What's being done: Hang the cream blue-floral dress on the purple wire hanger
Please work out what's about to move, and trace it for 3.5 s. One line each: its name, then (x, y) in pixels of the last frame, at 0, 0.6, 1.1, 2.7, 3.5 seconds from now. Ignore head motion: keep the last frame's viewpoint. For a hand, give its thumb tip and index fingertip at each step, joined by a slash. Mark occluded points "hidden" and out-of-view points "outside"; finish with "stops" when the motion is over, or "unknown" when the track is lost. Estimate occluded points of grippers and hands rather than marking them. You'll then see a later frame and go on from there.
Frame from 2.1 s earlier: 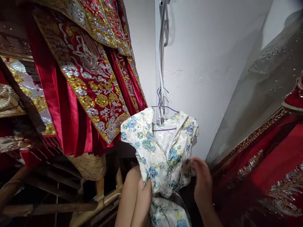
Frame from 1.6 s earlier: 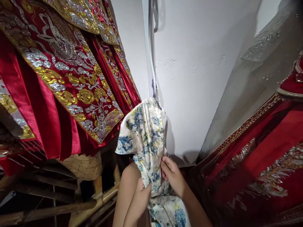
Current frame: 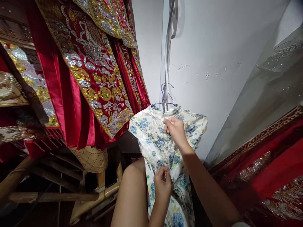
cream blue-floral dress: (167, 158) (173, 159) (171, 164) (165, 165) (168, 161)
purple wire hanger: (164, 106) (164, 106) (159, 113) (165, 113) (166, 109)
left hand: (170, 170)/(172, 174) (166, 115)/(167, 116) (128, 131)/(130, 132) unknown
right hand: (164, 120)/(164, 125) (168, 117)/(168, 121) (167, 141)/(169, 146) (176, 123)/(178, 125) (181, 124)/(188, 128)

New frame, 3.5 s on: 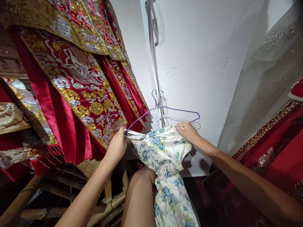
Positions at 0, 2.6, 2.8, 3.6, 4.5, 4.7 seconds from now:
cream blue-floral dress: (167, 168) (177, 159) (173, 153) (158, 154) (162, 168) (163, 168)
purple wire hanger: (160, 114) (154, 114) (135, 111) (171, 109) (158, 122) (158, 122)
left hand: (122, 140)/(127, 128) (137, 114)/(141, 116) (139, 110)/(139, 115) unknown
right hand: (177, 128)/(184, 131) (198, 107)/(193, 109) (186, 103)/(172, 104) (185, 129)/(188, 111) (166, 170)/(170, 175) (168, 169)/(172, 179)

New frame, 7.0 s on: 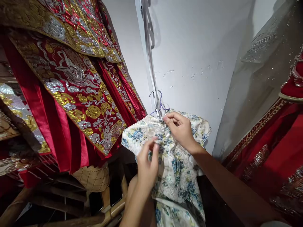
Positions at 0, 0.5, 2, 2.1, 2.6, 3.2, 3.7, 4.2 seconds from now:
cream blue-floral dress: (173, 167) (175, 164) (177, 170) (175, 176) (178, 203) (175, 191) (162, 172) (165, 175)
purple wire hanger: (160, 112) (160, 112) (158, 122) (152, 121) (156, 119) (156, 119) (156, 119) (164, 122)
left hand: (158, 146)/(158, 139) (155, 110)/(153, 119) (141, 157)/(141, 157) (144, 157)/(145, 160) (168, 168)/(173, 174) (153, 201)/(150, 201) (131, 150)/(127, 156) (131, 145)/(125, 152)
right hand: (164, 118)/(163, 123) (157, 136)/(159, 140) (187, 159)/(189, 170) (192, 160)/(194, 170) (182, 165)/(168, 167) (185, 154)/(186, 150) (171, 126)/(170, 127) (175, 129)/(183, 134)

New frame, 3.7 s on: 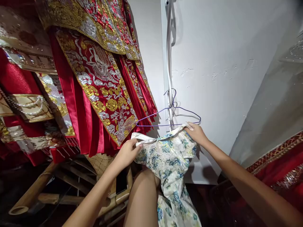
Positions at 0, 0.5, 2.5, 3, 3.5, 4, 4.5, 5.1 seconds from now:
cream blue-floral dress: (170, 172) (173, 175) hidden (168, 160) (170, 171) (162, 170) (166, 172) (169, 164)
purple wire hanger: (170, 117) (177, 122) hidden hidden (171, 121) stops
right hand: (184, 127)/(182, 128) (187, 131)/(196, 137) unknown

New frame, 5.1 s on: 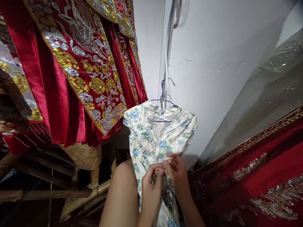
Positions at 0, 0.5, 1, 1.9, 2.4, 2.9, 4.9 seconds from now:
cream blue-floral dress: (158, 154) (162, 155) (163, 159) (164, 163) (172, 159) (170, 162) (161, 189)
left hand: (163, 169)/(164, 168) (158, 145)/(158, 140) (165, 154)/(164, 155) (162, 147)/(170, 142) (155, 111)/(157, 110) (156, 116)/(160, 117) (153, 147)/(151, 147)
right hand: (165, 159)/(167, 157) (163, 161)/(162, 162) (165, 164)/(167, 159) (168, 166)/(170, 170) (166, 178)/(171, 182) (164, 114)/(162, 116) (162, 145)/(161, 159)

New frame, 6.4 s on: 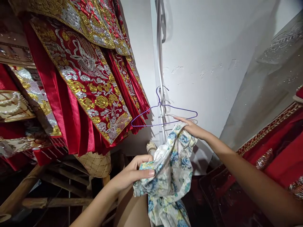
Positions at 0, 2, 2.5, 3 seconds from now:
cream blue-floral dress: (169, 180) (181, 161) (177, 158) (176, 161)
left hand: (155, 172)/(151, 170) (139, 117)/(139, 115) (148, 118)/(147, 116) (145, 113)/(147, 112)
right hand: (182, 127)/(173, 118) (210, 118)/(207, 106) unknown

